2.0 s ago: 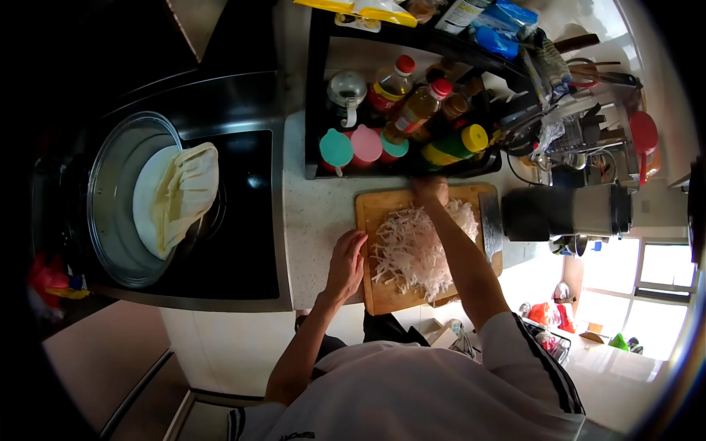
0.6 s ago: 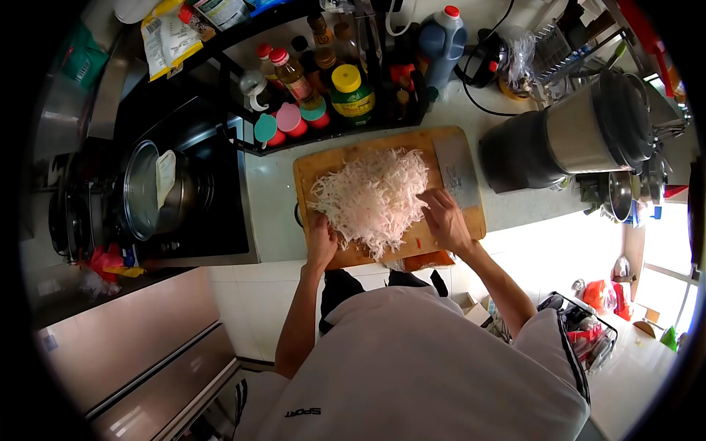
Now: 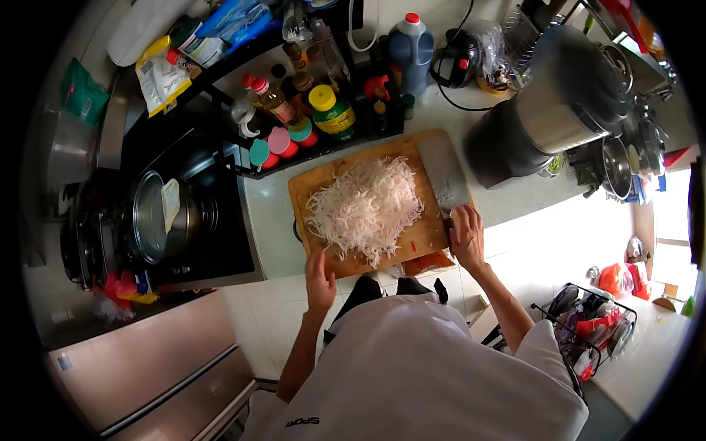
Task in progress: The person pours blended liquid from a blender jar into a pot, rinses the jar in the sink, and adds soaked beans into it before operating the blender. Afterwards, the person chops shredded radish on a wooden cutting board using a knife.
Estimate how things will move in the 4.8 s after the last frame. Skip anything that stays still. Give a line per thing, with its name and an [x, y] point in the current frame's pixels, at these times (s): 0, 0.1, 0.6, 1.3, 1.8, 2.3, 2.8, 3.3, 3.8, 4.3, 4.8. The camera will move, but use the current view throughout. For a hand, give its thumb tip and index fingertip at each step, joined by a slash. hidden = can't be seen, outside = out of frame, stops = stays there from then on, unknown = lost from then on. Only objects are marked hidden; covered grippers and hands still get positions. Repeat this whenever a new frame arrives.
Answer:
left hand: [334, 271]/[326, 250] [341, 277]/[337, 257] [355, 247]/[337, 212] [333, 270]/[312, 241] [342, 275]/[325, 250] [380, 255]/[383, 233] [524, 280]/[535, 266] [577, 235]/[587, 225] [607, 190]/[612, 180] [617, 194]/[617, 181] [620, 192]/[619, 179]
right hand: [456, 231]/[459, 209] [459, 232]/[464, 211] [448, 234]/[459, 216] [459, 215]/[473, 209] [434, 259]/[441, 239] [438, 277]/[433, 261] [563, 281]/[570, 266] [598, 245]/[605, 231] [635, 205]/[639, 192] [643, 179]/[644, 170] [639, 181]/[639, 163]

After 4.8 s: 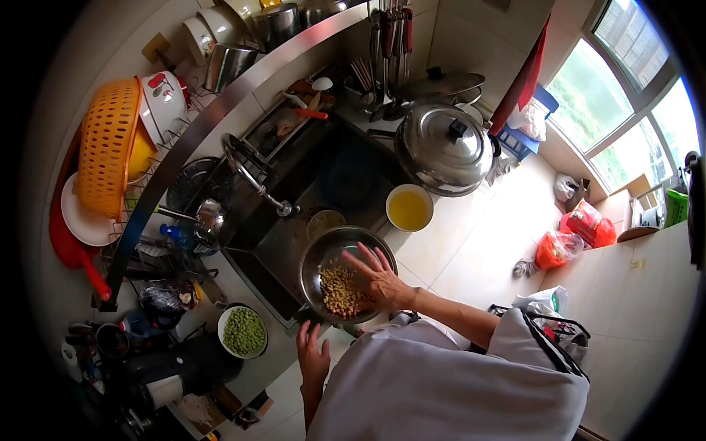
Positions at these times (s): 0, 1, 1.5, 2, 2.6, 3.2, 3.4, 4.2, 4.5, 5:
left hand: [326, 342]/[318, 326] [340, 314]/[342, 311] [346, 310]/[347, 306] [344, 310]/[347, 307] [347, 312]/[348, 307] [347, 314]/[346, 310] [346, 314]/[348, 310] [348, 314]/[347, 311] [345, 317]/[346, 314] [285, 331]/[289, 320]
right hand: [367, 298]/[346, 276] [339, 275]/[334, 266] [324, 288]/[314, 279] [357, 275]/[348, 267] [344, 291]/[337, 285] [366, 258]/[368, 258] [366, 257]/[366, 258] [271, 319]/[272, 310] [300, 249]/[294, 244] [298, 253]/[287, 245]

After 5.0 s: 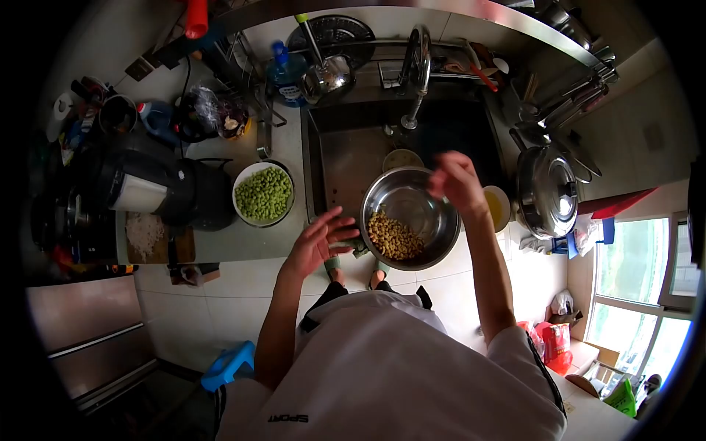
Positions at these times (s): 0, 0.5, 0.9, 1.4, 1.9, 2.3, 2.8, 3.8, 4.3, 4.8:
steel cleaver with dark handle: [172, 243] [172, 243] [172, 243] [172, 243] [172, 243] [169, 217] [155, 226] [171, 224] [152, 209] [145, 210]
pile of shredded radish: [143, 232] [143, 232] [143, 232] [143, 232] [143, 232] [143, 232] [143, 232] [143, 232] [154, 224] [167, 226]
left hand: [334, 224]/[342, 217] [332, 271]/[330, 262] [336, 222]/[341, 221] [296, 268]/[297, 257] [240, 335]/[234, 330] [166, 297]/[164, 291] [163, 255]/[161, 253] [154, 259]/[153, 253] [129, 203]/[131, 198] [154, 213]/[158, 204]
right hand: [427, 167]/[419, 153] [389, 218]/[386, 208] [342, 263]/[336, 254] [321, 271]/[314, 264] [189, 286]/[184, 279] [169, 252]/[167, 233] [162, 262]/[155, 241] [168, 253]/[174, 242] [154, 232]/[151, 218] [148, 239]/[148, 228]

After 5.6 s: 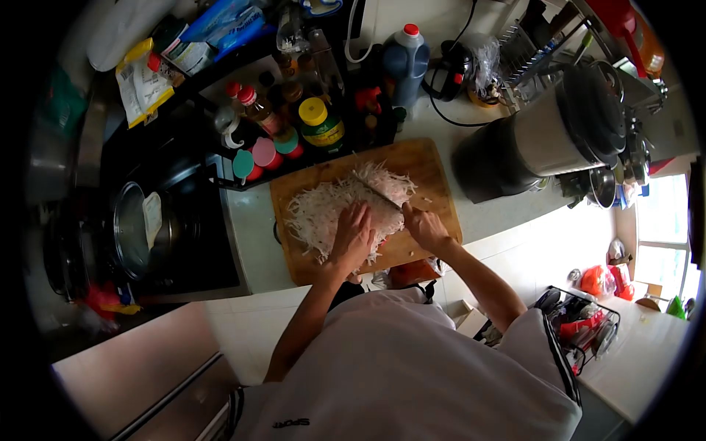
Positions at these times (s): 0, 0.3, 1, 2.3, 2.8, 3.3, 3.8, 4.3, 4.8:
steel cleaver with dark handle: [379, 193] [374, 198] [376, 197] [420, 189] [416, 191] [404, 193] [392, 206] [408, 202] [422, 197]
right hand: [406, 217]/[408, 210] [402, 222]/[404, 218] [405, 222]/[409, 221] [437, 220]/[440, 213] [430, 233]/[433, 229] [423, 230]/[426, 227] [411, 237]/[415, 230] [423, 234]/[427, 232] [429, 235]/[434, 231]

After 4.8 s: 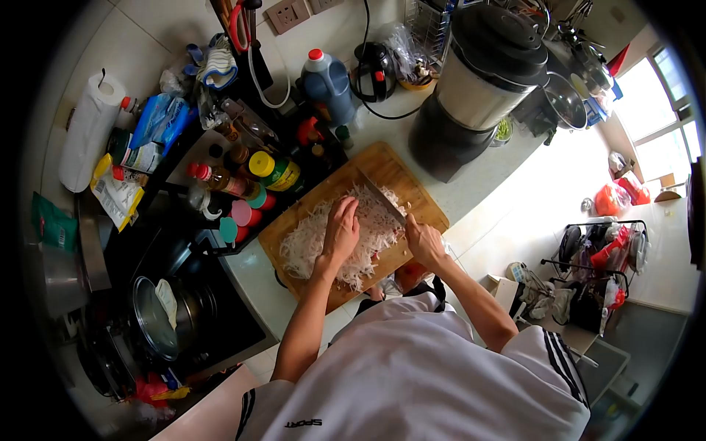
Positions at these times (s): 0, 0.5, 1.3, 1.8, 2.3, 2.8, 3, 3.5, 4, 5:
steel cleaver with dark handle: [383, 200] [412, 197] [371, 216] [355, 214] [361, 214] [351, 221] [340, 219] [327, 230] [318, 239] [328, 225]
pile of shredded radish: [340, 236] [344, 234] [332, 238] [325, 246] stops
left hand: [354, 217]/[354, 201] [359, 199]/[363, 176] [356, 242]/[359, 229] [354, 251]/[356, 235] [350, 256]/[352, 244] [341, 258]/[339, 242] [339, 265]/[327, 241] [348, 265]/[303, 249] [346, 265]/[305, 258] [296, 255]/[275, 244]
right hand: [409, 230]/[413, 225] [428, 230]/[432, 226] [398, 242]/[400, 235] [388, 239]/[388, 233] [395, 236]/[398, 232] [386, 240]/[383, 228] [381, 239]/[381, 231] [364, 241]/[364, 235] [354, 242]/[356, 238] [366, 233]/[365, 226]

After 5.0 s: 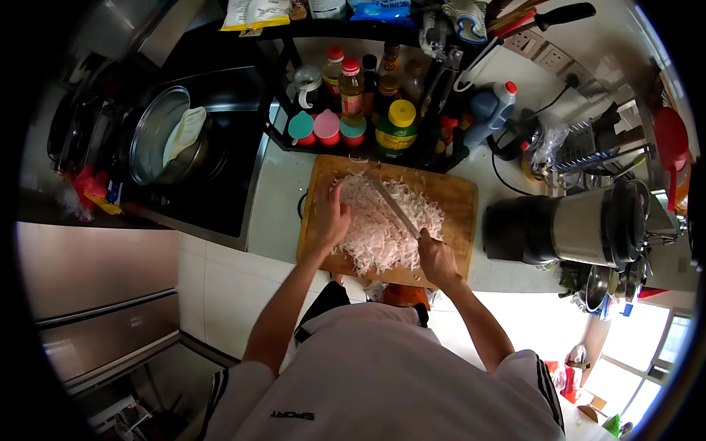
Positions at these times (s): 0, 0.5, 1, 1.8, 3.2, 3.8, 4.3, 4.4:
steel cleaver with dark handle: [396, 208] [435, 219] [436, 197] [397, 201] [420, 214] [403, 211] [398, 213] [398, 214]
left hand: [345, 204]/[339, 179] [371, 172]/[371, 165] [395, 192]/[398, 190] [357, 229]/[363, 219] [368, 201]/[375, 180] [366, 228]/[380, 214] [324, 219]/[325, 192] [322, 221]/[321, 194]
right hand: [420, 242]/[422, 236] [453, 257]/[457, 256] [454, 233]/[455, 221] [432, 223]/[431, 212] [438, 247]/[443, 245] [423, 241]/[427, 238] [420, 246]/[423, 242] [419, 247]/[422, 244]

